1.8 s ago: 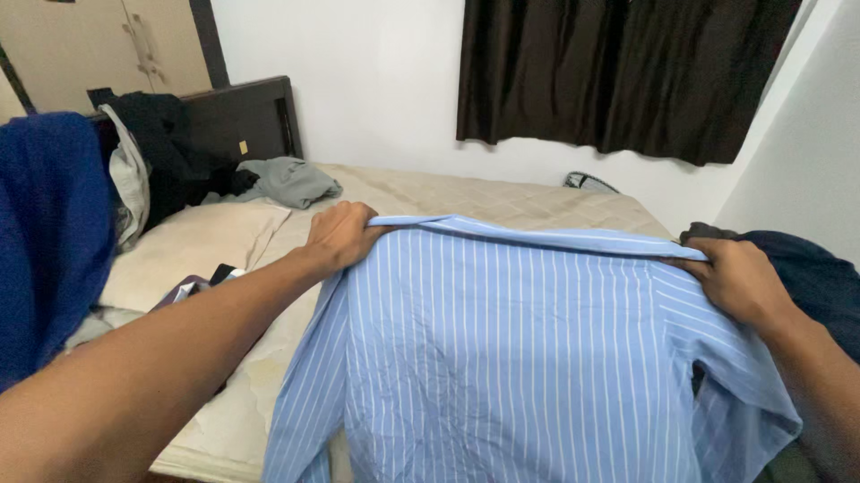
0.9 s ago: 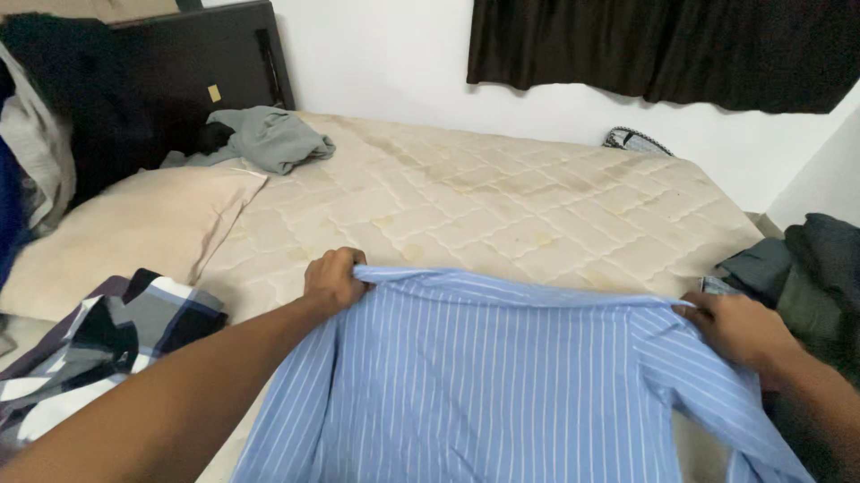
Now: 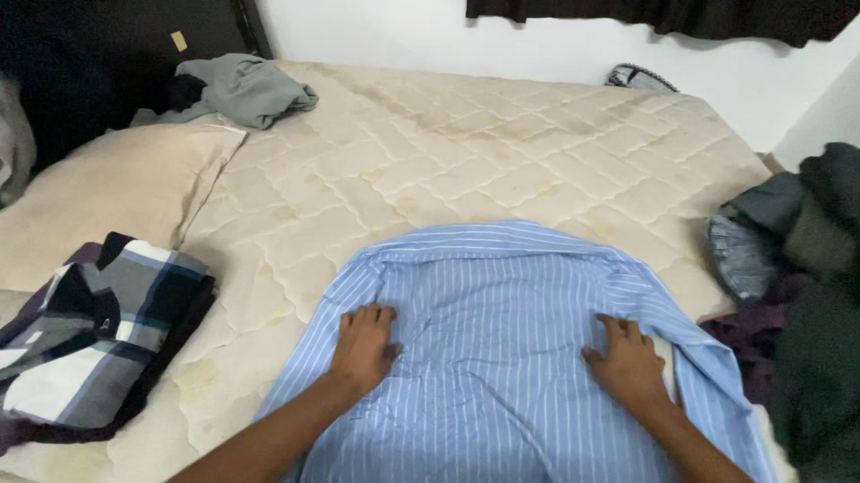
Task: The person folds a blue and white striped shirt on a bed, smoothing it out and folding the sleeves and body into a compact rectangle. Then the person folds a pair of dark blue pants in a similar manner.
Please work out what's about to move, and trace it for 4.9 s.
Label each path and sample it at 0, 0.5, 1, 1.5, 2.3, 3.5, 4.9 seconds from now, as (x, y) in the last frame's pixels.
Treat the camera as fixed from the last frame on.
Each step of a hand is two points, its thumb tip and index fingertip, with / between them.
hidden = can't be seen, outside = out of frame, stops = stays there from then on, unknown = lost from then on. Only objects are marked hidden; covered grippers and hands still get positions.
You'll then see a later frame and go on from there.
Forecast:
blue and white striped shirt: (494, 376) (506, 428) (485, 440) outside (483, 460) (494, 384) (453, 345)
left hand: (396, 349)/(393, 322) (379, 475)/(334, 461) outside outside outside (272, 309)/(269, 292) (330, 413)/(317, 413)
right hand: (587, 356)/(604, 318) outside/(714, 467) outside/(700, 472) outside outside (605, 331)/(608, 319) (517, 204)/(508, 198)

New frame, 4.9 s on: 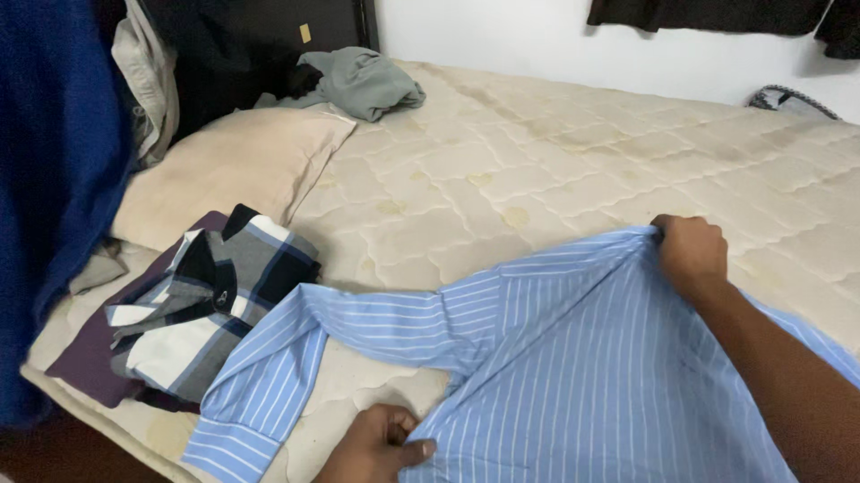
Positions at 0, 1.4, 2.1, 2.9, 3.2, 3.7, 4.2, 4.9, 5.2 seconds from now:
blue and white striped shirt: (578, 396) outside outside outside outside outside outside outside outside
left hand: (433, 449)/(417, 445) outside outside outside outside outside (445, 363)/(423, 375) (435, 413)/(414, 417) (425, 477)/(415, 459)
right hand: (664, 239)/(651, 230) outside outside outside outside outside outside/(593, 457) outside/(595, 467) outside

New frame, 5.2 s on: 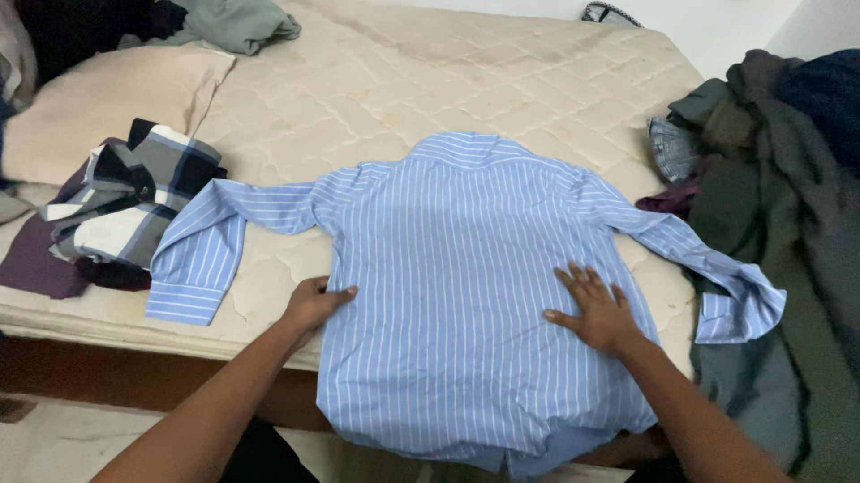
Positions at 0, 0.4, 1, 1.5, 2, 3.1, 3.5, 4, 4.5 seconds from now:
blue and white striped shirt: (473, 295) (480, 301) (486, 300) (478, 302) (482, 302) (498, 276) (494, 269) (495, 260) (500, 245)
left hand: (355, 292)/(349, 291) (368, 322)/(351, 316) (359, 377)/(342, 348) (348, 342)/(316, 346) (411, 331)/(393, 296) (529, 344)/(524, 247) (524, 341)/(520, 244) (516, 291)/(499, 248) (490, 282)/(479, 207)
right hand: (546, 316)/(564, 270) (619, 326)/(648, 324) (649, 395)/(656, 356) (676, 377)/(667, 365) (539, 342)/(545, 299) (570, 273)/(586, 242) (577, 241)/(598, 222) (640, 280)/(655, 250) (596, 184)/(604, 166)

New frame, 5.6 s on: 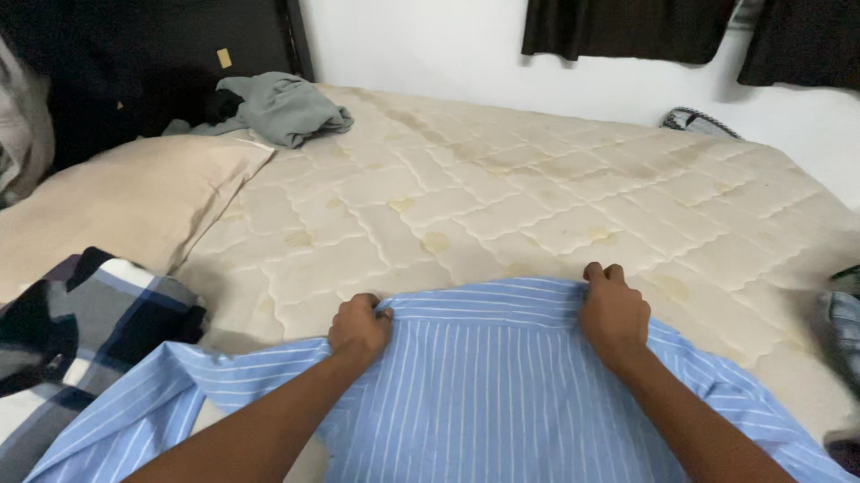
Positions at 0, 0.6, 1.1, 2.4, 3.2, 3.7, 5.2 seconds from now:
blue and white striped shirt: (490, 402) (482, 412) (545, 443) outside outside outside outside
left hand: (391, 313)/(378, 307) (400, 375)/(387, 330) (498, 415)/(489, 365) outside outside outside outside
right hand: (592, 295)/(591, 276) (547, 352)/(553, 307) (758, 412)/(780, 374) (814, 410)/(829, 389) (588, 403)/(595, 352) outside outside

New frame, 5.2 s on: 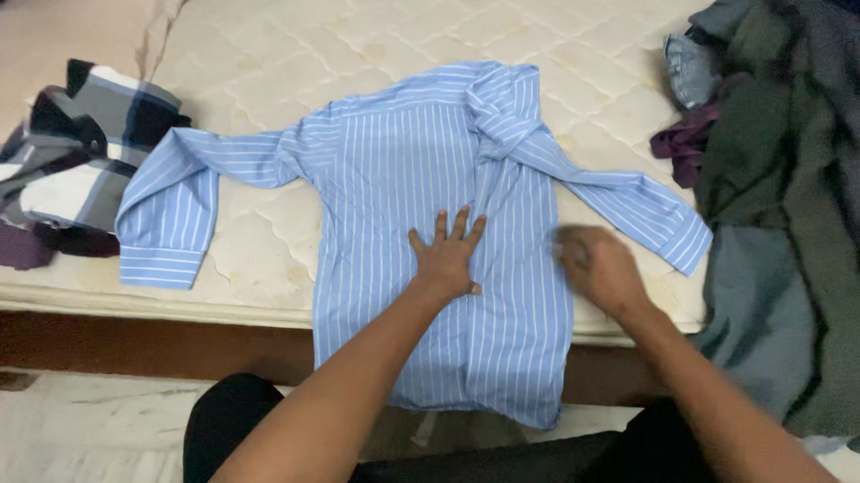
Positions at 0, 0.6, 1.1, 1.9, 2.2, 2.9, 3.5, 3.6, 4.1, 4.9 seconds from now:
blue and white striped shirt: (433, 241) (431, 242) (429, 243) (436, 230) (449, 214) (441, 216) (444, 223) (441, 231) (440, 252) (444, 247)
left hand: (475, 295)/(482, 217) (473, 298)/(479, 215) (540, 239)/(513, 231) (474, 267)/(477, 258) (473, 198)/(476, 171) (451, 165)/(446, 149) (537, 226)/(490, 205) (514, 218)/(499, 215) (498, 282)/(489, 288) (473, 266)/(464, 265)
right hand: (565, 261)/(562, 241) (671, 231)/(673, 196) (559, 323)/(536, 290) (550, 178)/(553, 159) (534, 126)/(553, 110) (540, 137)/(546, 141) (536, 224)/(568, 197) (541, 231)/(565, 209) (557, 284)/(563, 272) (576, 281)/(591, 267)

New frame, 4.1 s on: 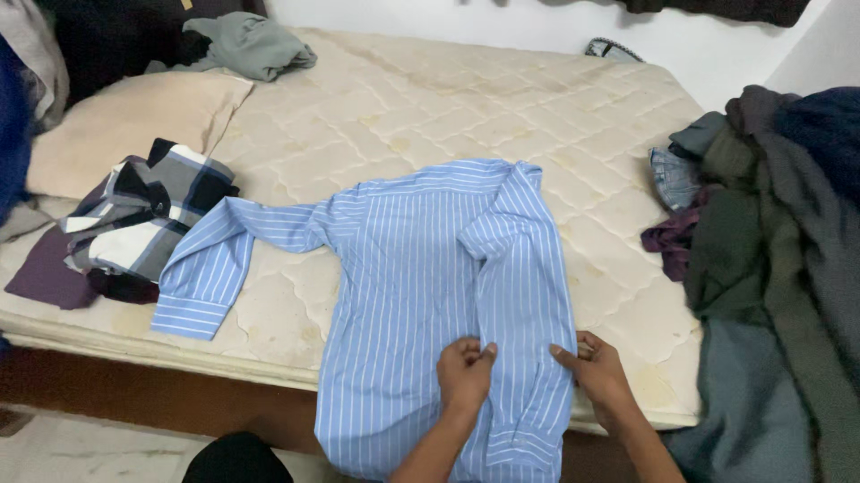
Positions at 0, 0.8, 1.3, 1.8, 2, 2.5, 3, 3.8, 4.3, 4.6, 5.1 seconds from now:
blue and white striped shirt: (443, 315) (447, 311) (456, 271) (449, 264) (449, 258) (445, 262) (449, 260) (445, 282) (448, 295) (444, 296) (432, 317)
left hand: (495, 346)/(487, 352) (473, 330)/(465, 329) (477, 247)/(461, 212) (452, 239)/(459, 229) (452, 229)/(460, 219) (449, 240)/(457, 230) (439, 222)/(451, 223) (488, 291)/(477, 267) (487, 314)/(481, 283) (491, 352)/(476, 308) (491, 381)/(462, 343)
right hand: (549, 352)/(556, 342) (566, 350)/(581, 339) (557, 227)/(549, 217) (525, 196)/(518, 186) (517, 199)/(522, 181) (520, 187)/(513, 177) (484, 224)/(487, 205) (502, 258)/(510, 238) (500, 323)/(507, 289) (496, 373)/(505, 327) (546, 394)/(562, 360)

